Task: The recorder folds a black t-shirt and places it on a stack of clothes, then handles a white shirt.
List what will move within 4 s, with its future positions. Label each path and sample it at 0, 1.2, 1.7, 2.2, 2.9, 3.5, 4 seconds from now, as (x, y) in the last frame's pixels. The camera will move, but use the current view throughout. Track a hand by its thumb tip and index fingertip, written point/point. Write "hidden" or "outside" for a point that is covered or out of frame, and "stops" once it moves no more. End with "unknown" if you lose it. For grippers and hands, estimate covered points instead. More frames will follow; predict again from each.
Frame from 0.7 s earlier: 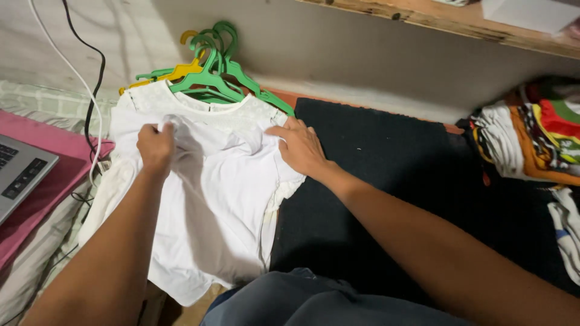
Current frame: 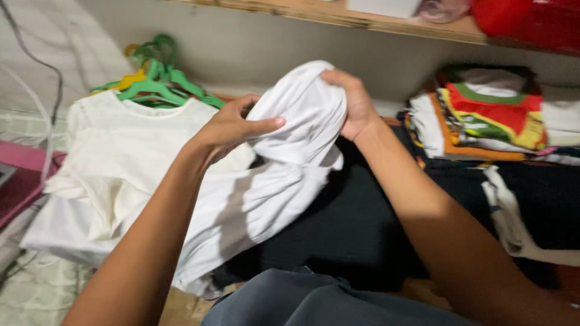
plain white shirt: (272, 168) (355, 187) (353, 178) (362, 202) (369, 127) (360, 175) (363, 157)
left hand: (280, 125)/(277, 106) (358, 127)/(359, 119) (338, 103)/(350, 105) (364, 141)/(355, 165) (348, 80)/(361, 81) (401, 81)/(413, 85) (332, 125)/(356, 129)
right hand: (321, 74)/(301, 76) (397, 146)/(390, 122) (432, 143)/(434, 131) (406, 146)/(396, 111) (410, 136)/(421, 113) (347, 144)/(346, 111) (407, 87)/(400, 89)

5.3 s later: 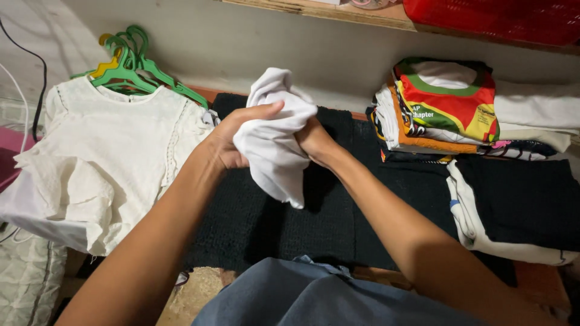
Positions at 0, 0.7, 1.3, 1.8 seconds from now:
plain white shirt: (275, 138) (273, 166) (268, 141) (261, 167)
left hand: (276, 101)/(296, 114) (261, 140)/(276, 147) (192, 132)/(200, 126) (185, 166)/(197, 165)
right hand: (277, 119)/(274, 109) (300, 109)/(274, 129) (367, 101)/(369, 75) (329, 187)/(329, 172)

